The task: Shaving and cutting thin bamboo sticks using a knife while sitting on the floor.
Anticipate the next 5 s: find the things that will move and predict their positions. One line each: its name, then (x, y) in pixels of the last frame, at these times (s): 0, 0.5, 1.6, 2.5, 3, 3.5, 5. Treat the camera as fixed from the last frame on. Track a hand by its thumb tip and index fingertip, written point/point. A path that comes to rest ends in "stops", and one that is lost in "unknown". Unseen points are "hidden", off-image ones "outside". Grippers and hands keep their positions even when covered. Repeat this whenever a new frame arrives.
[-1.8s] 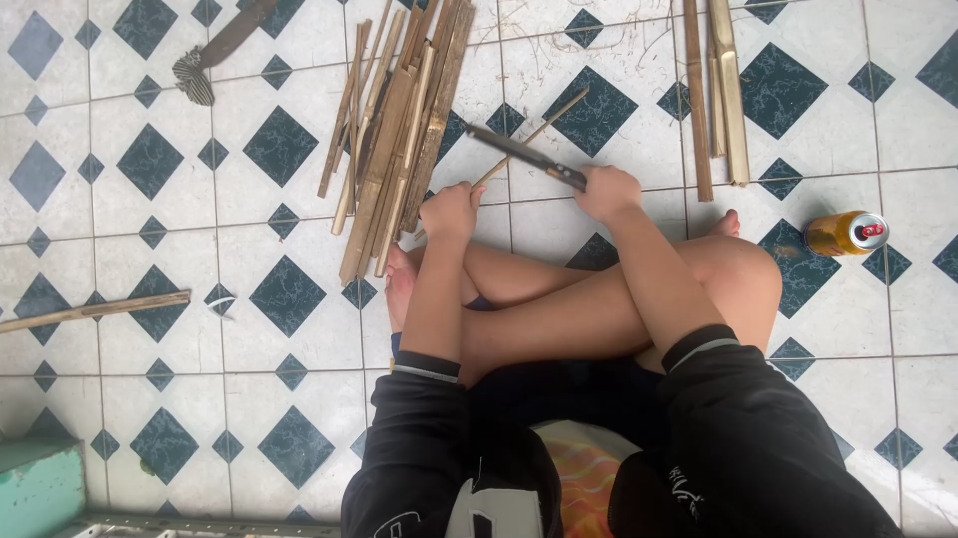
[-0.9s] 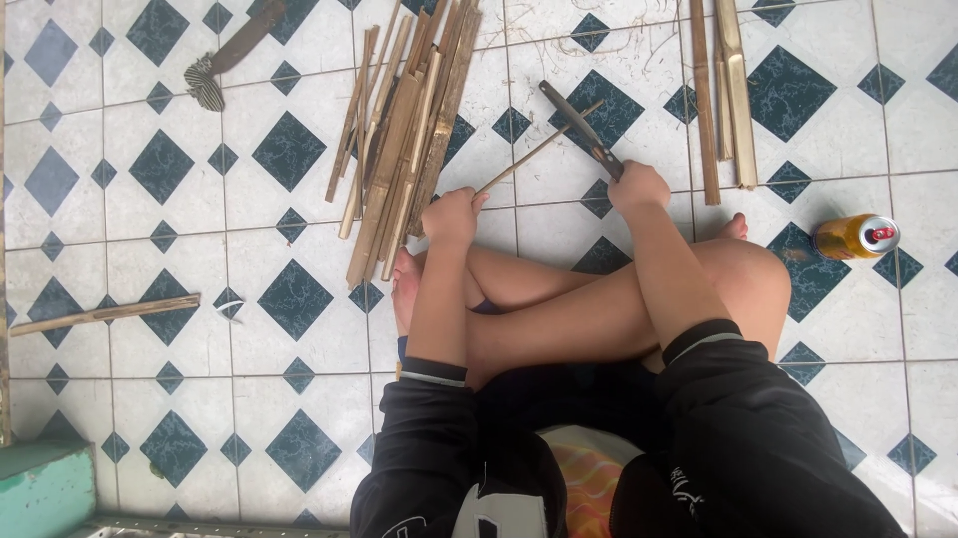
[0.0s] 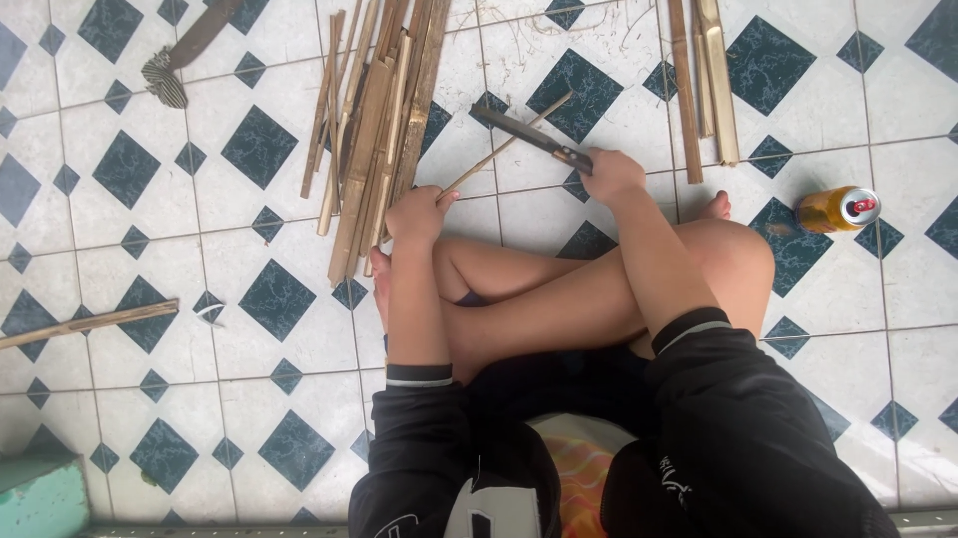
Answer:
knife with dark handle: (540, 140) (522, 147) (548, 126) (541, 125) (526, 146) (554, 121) (557, 112)
right hand: (584, 175)/(590, 162) (565, 179)/(569, 177) (579, 178)/(589, 165) (573, 171)/(583, 166) (569, 176)/(575, 164) (582, 171)/(591, 163) (574, 158)/(589, 154)

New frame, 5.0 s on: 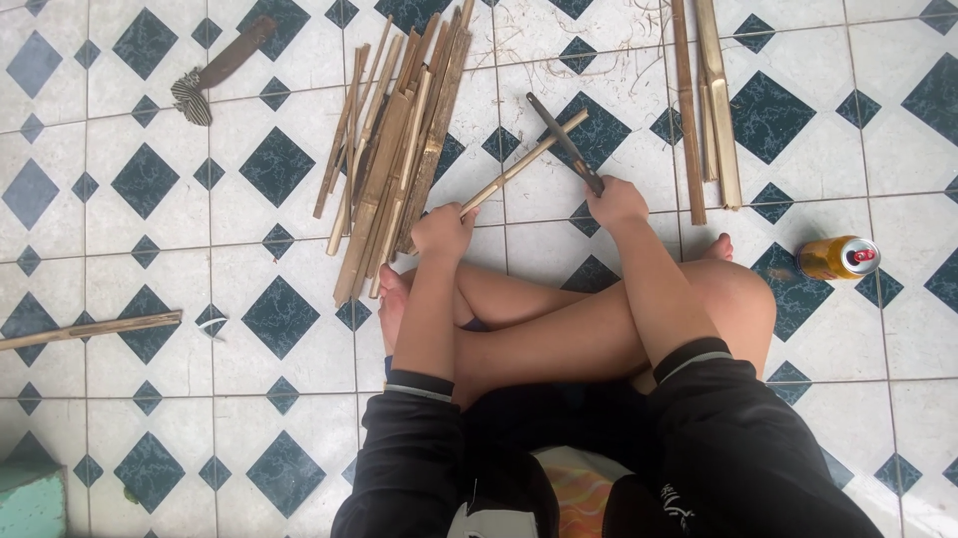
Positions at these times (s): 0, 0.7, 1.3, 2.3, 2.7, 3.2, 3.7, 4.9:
knife with dark handle: (570, 151) (562, 153) (563, 152) (547, 160) (557, 153) (568, 145) (546, 154) (541, 157)
left hand: (473, 210)/(460, 223) (472, 212)/(459, 225) (461, 214)/(451, 224) (448, 223)/(440, 229) (446, 223)/(438, 230) (444, 221)/(437, 227) (441, 222)/(434, 229) (432, 231)/(430, 231)
right hand: (586, 195)/(600, 192) (587, 197)/(598, 191) (592, 195)/(602, 186) (583, 197)/(589, 185) (593, 192)/(597, 184) (605, 186)/(613, 178) (586, 190)/(592, 183) (587, 190)/(590, 179)

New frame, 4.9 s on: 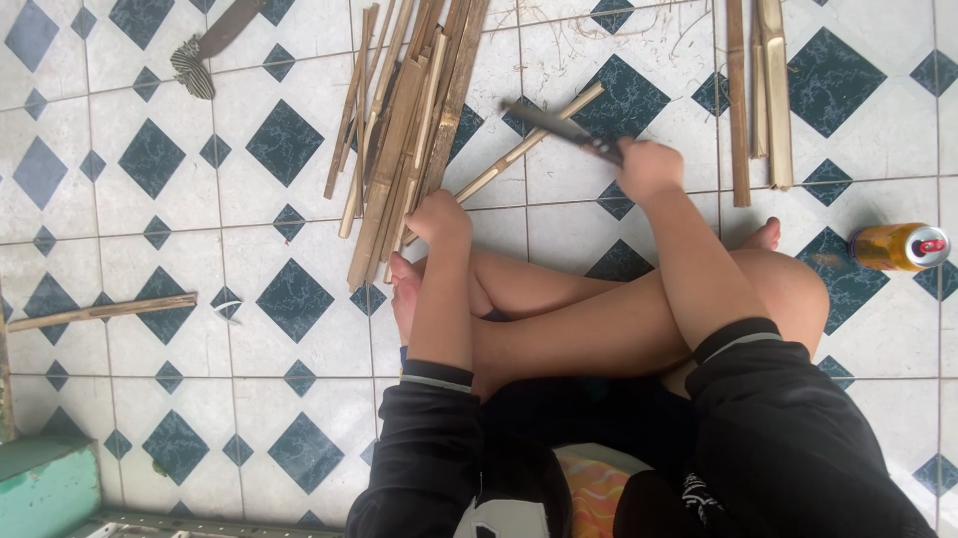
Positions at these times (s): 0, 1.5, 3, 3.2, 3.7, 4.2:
thin bamboo stick: (503, 163) (499, 166) (512, 130) (508, 126) (581, 125) (571, 100)
knife with dark handle: (570, 133) (573, 140) (549, 130) (572, 90) outside outside
left hand: (449, 216)/(447, 216) (453, 214)/(441, 221) (470, 188)/(463, 194) (468, 185)/(460, 189) (534, 196)/(507, 206) (571, 128)/(576, 142)
right hand: (621, 170)/(625, 158) (627, 166)/(628, 153) (594, 160)/(593, 158) (607, 131)/(609, 139) (606, 62)/(613, 83) (617, 47)/(619, 75)

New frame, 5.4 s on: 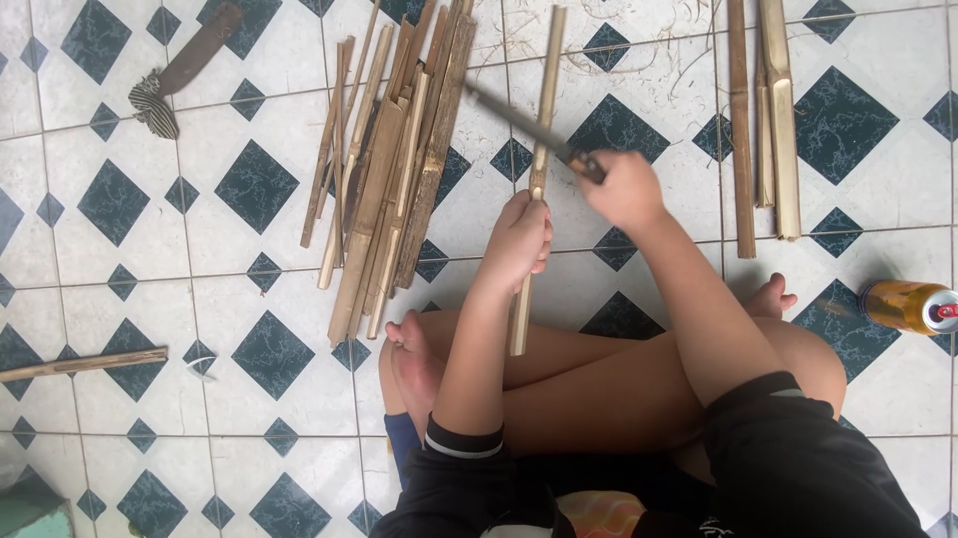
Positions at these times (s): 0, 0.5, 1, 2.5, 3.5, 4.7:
thin bamboo stick: (537, 179) (526, 186) (500, 181) (521, 196) stops
knife with dark handle: (542, 136) (540, 127) (525, 157) (536, 149) stops
left hand: (541, 212)/(551, 214) (526, 197)/(542, 212) (510, 189)/(522, 209) (538, 207)/(538, 221) (532, 200)/(534, 214) (535, 199)/(536, 215)
right hand: (586, 173)/(590, 190) (577, 172)/(588, 195) (558, 193)/(575, 215) (564, 188)/(585, 209) (559, 189)/(580, 209) (557, 190)/(580, 210)

